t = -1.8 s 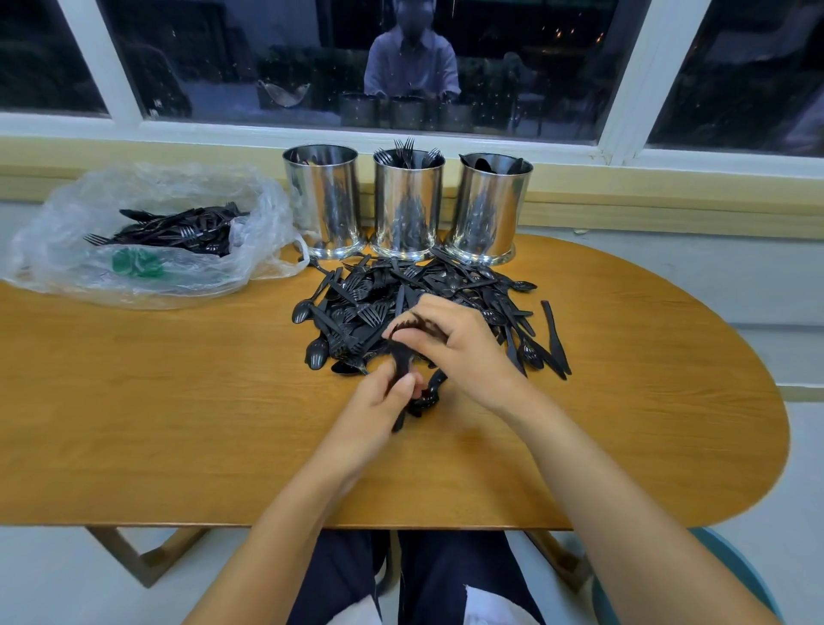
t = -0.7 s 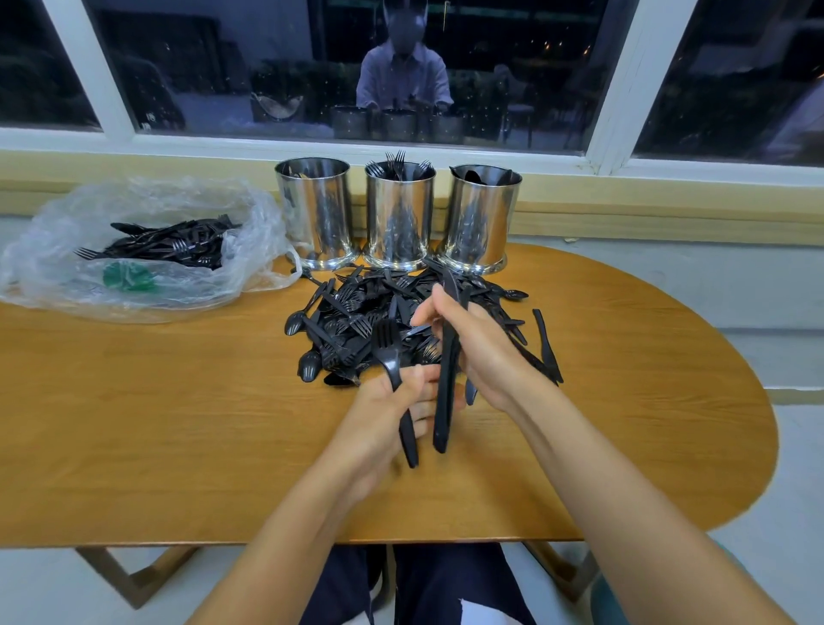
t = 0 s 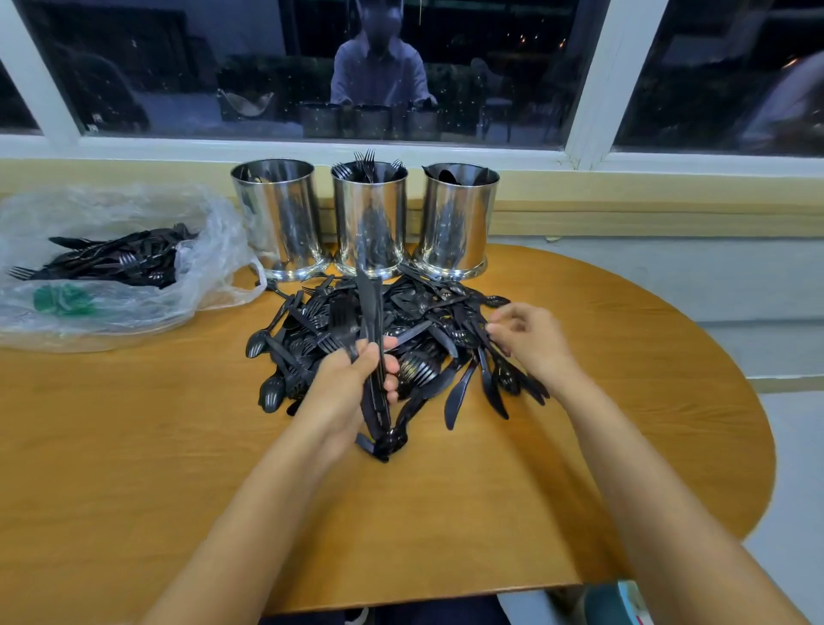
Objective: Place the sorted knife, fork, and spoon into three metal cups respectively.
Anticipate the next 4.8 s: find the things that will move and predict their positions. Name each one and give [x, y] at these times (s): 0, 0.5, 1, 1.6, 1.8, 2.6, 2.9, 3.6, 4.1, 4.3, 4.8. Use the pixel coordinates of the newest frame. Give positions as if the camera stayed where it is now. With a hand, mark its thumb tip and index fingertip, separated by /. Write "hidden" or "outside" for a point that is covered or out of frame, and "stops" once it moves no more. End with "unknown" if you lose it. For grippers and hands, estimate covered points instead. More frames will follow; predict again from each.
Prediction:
bunch of black plastic cutlery: [366, 361] [376, 318] [370, 327] [362, 331] [356, 332] [327, 322] [337, 325] [332, 326] [336, 326] [336, 323] [327, 321]
black plastic knife: [373, 345] [377, 305] [374, 317] hidden hidden hidden hidden hidden hidden hidden hidden
black plastic spoon: hidden hidden [491, 281] [452, 311] [449, 303] [310, 330] [324, 332] [317, 333] [326, 336] [324, 335] [310, 332]
black plastic knife: hidden hidden hidden hidden hidden hidden hidden [417, 295] [367, 298] [352, 307] hidden
left hand: [375, 344]/[400, 343] [380, 301]/[400, 301] [376, 311]/[395, 311] [367, 315]/[386, 313] [360, 311]/[379, 313] [334, 298]/[349, 296] [347, 304]/[367, 301] [346, 305]/[364, 302] [353, 309]/[368, 306] [349, 309]/[365, 301] [338, 309]/[351, 301]
right hand: [486, 324]/[486, 323] [472, 324]/[480, 310] [507, 270]/[506, 273] [465, 309]/[461, 306] [471, 311]/[465, 304] [398, 321]/[393, 313] [436, 325]/[414, 306] [425, 307]/[434, 325] [391, 328]/[390, 324] [374, 341]/[376, 340] [444, 307]/[437, 287]

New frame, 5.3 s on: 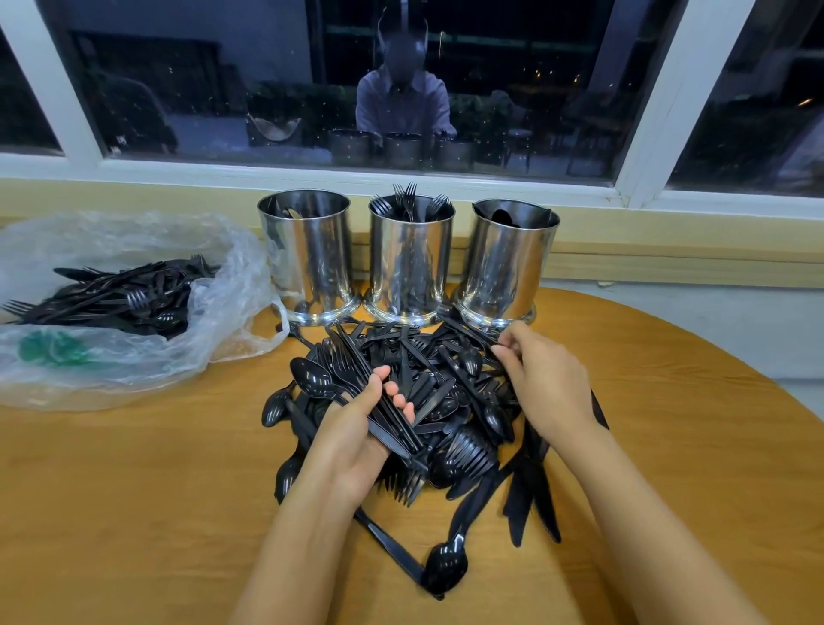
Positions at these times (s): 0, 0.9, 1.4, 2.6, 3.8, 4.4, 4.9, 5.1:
bunch of black plastic cutlery: [364, 393] [362, 396] [348, 393] [358, 394] [392, 413] [353, 391] [357, 395] [363, 398]
black plastic knife: [489, 341] [362, 417] hidden hidden hidden hidden hidden hidden
black plastic spoon: hidden hidden hidden [511, 303] [381, 407] [357, 379] [362, 387] hidden
left hand: [383, 375]/[398, 368] [377, 366]/[391, 362] [368, 367]/[380, 364] [375, 372]/[390, 367] [439, 396]/[446, 392] [383, 371]/[386, 360] [389, 373]/[394, 367] [399, 367]/[404, 379]
right hand: [496, 342]/[503, 351] [428, 405]/[426, 406] [455, 405]/[449, 385] [553, 301]/[560, 301] [363, 362]/[365, 344] [457, 385]/[467, 376] [501, 320]/[489, 311] [499, 291]/[491, 283]

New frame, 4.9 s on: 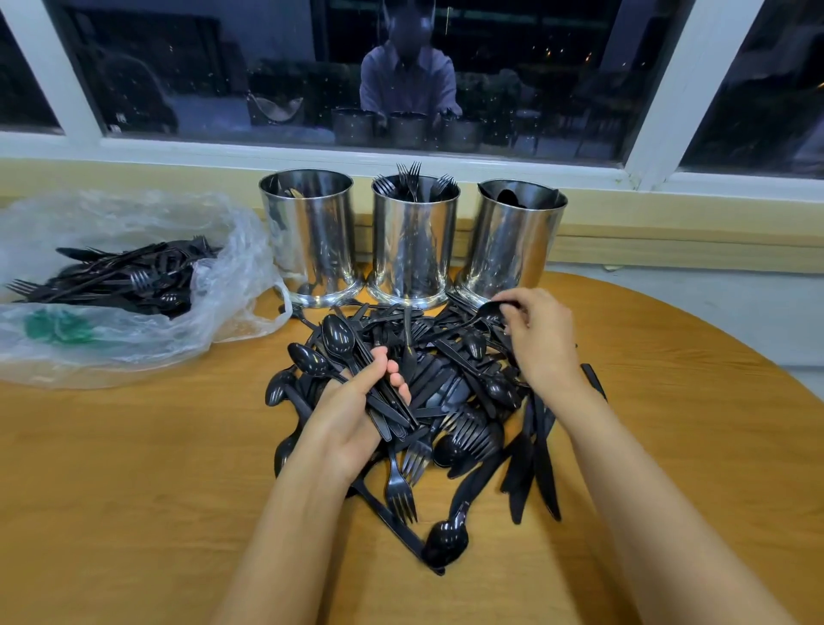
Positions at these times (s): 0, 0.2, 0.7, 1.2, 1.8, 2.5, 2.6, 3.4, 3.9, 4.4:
bunch of black plastic cutlery: [359, 375] [365, 378] [378, 382] [396, 385] [400, 385] [384, 369] [369, 363] [377, 378] [371, 372] [386, 377]
black plastic spoon: [466, 327] [466, 312] [455, 335] [394, 380] hidden hidden hidden hidden hidden hidden
black plastic knife: hidden hidden hidden hidden hidden hidden hidden hidden [500, 368] [413, 356]
left hand: [391, 354]/[396, 348] [401, 348]/[406, 359] [412, 357]/[423, 368] [435, 372]/[435, 375] [438, 377]/[453, 371] [411, 363]/[428, 355] [392, 353]/[408, 342] [403, 366]/[419, 357] [407, 361]/[418, 354] [417, 366]/[421, 365]
right hand: [505, 303]/[493, 294] [504, 273]/[495, 264] [449, 267]/[442, 273] [376, 325]/[376, 309] [403, 306]/[404, 305] [449, 313]/[445, 296] [478, 321]/[475, 307] [507, 378]/[500, 379] [552, 328]/[552, 333] [468, 374]/[458, 355]

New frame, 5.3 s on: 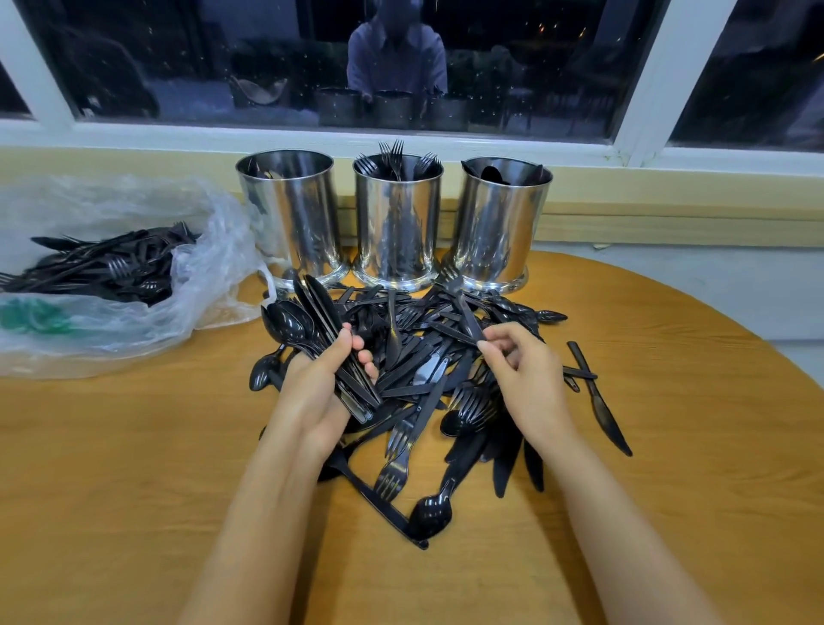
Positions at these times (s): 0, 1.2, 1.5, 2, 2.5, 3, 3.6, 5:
bunch of black plastic cutlery: [324, 345] [310, 341] [305, 344] [310, 345] [312, 346] [321, 349] [371, 361] [354, 353]
black plastic fork: [416, 433] [416, 433] [416, 433] [416, 439] [419, 441] [453, 322] [392, 350] hidden
black plastic fork: hidden hidden hidden hidden hidden [417, 399] hidden [444, 370]
left hand: [351, 328]/[358, 327] [331, 323]/[334, 326] [325, 323]/[328, 327] [332, 325]/[336, 330] [335, 327]/[337, 330] [346, 329]/[352, 330] [392, 342]/[408, 354] [382, 334]/[399, 337]
right hand: [480, 341]/[477, 336] [456, 361]/[448, 350] [431, 402]/[407, 391] [430, 407]/[419, 392] [416, 444]/[407, 422] [458, 345]/[465, 351] [417, 371]/[415, 367] [437, 367]/[433, 359]

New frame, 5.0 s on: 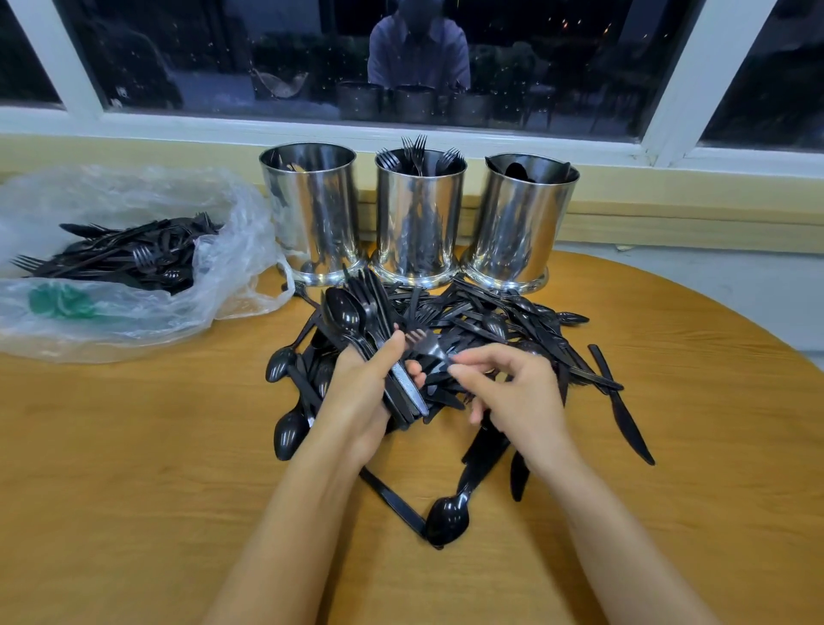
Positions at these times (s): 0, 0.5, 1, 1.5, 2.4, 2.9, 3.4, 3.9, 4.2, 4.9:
bunch of black plastic cutlery: [373, 348] [363, 349] [374, 349] [362, 350] [370, 353] [372, 361] [381, 363] [358, 350] [368, 354] [373, 356]
black plastic fork: [463, 369] [436, 316] [398, 357] hidden hidden hidden hidden hidden hidden hidden
black plastic spoon: hidden hidden hidden hidden [456, 313] [414, 344] [388, 337] hidden hidden hidden
left hand: [402, 330]/[418, 333] [389, 329]/[405, 336] [398, 332]/[418, 343] [384, 330]/[392, 339] [393, 336]/[407, 347] [399, 340]/[413, 350] [409, 309]/[408, 350] [386, 322]/[389, 340] [400, 325]/[402, 348] [407, 331]/[408, 348]
right hand: [457, 366]/[453, 357] [474, 356]/[469, 344] [423, 386]/[421, 383] [487, 325]/[482, 315] [502, 310]/[499, 295] [463, 361]/[455, 353] [429, 373]/[428, 362] [456, 368]/[449, 345] [583, 370]/[576, 350] [533, 329]/[513, 327]

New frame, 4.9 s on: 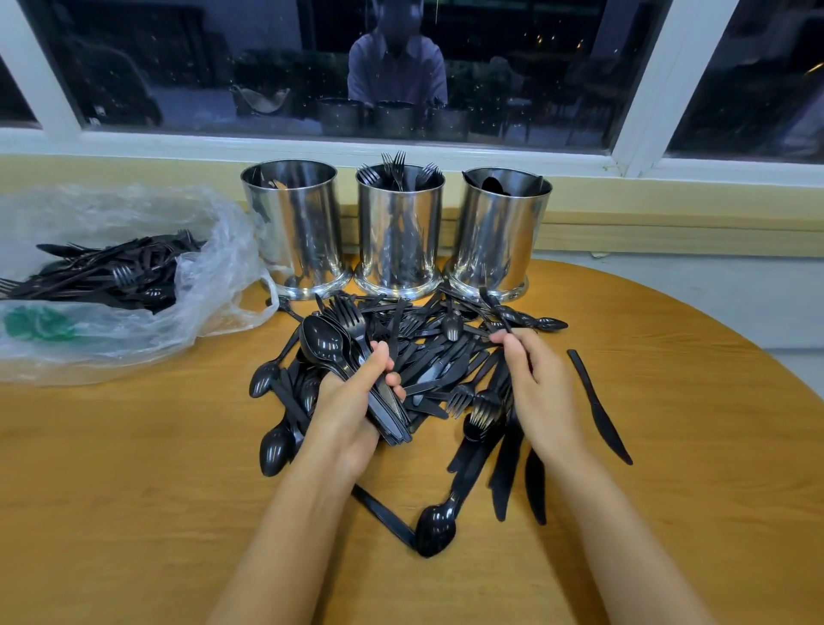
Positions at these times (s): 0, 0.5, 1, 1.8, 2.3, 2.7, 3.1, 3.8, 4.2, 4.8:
bunch of black plastic cutlery: [357, 369] [373, 377] [362, 368] [367, 369] [367, 366] [377, 368] [388, 373] [395, 379] stops
black plastic fork: [507, 327] [398, 364] hidden hidden hidden hidden hidden hidden hidden hidden
black plastic knife: [597, 407] [597, 407] [589, 368] [576, 310] [394, 368] hidden hidden hidden hidden hidden
black plastic knife: hidden hidden [536, 449] [536, 449] [536, 449] [536, 449] [536, 457] [558, 339] [443, 380] hidden
left hand: [390, 343]/[391, 360] [406, 340]/[410, 361] [390, 350]/[398, 360] [396, 350]/[407, 357] [391, 348]/[408, 353] [403, 352]/[410, 347] [415, 359]/[422, 355] [423, 361]/[433, 373] [429, 362]/[447, 365] [426, 361]/[433, 372]
right hand: [511, 337]/[492, 335] [415, 379]/[417, 377] [571, 353]/[573, 338] [577, 313]/[576, 306] [412, 384]/[429, 389] [529, 358]/[529, 361] [536, 424]/[535, 395] [568, 346]/[580, 345] [459, 398]/[462, 395] [523, 394]/[532, 377]

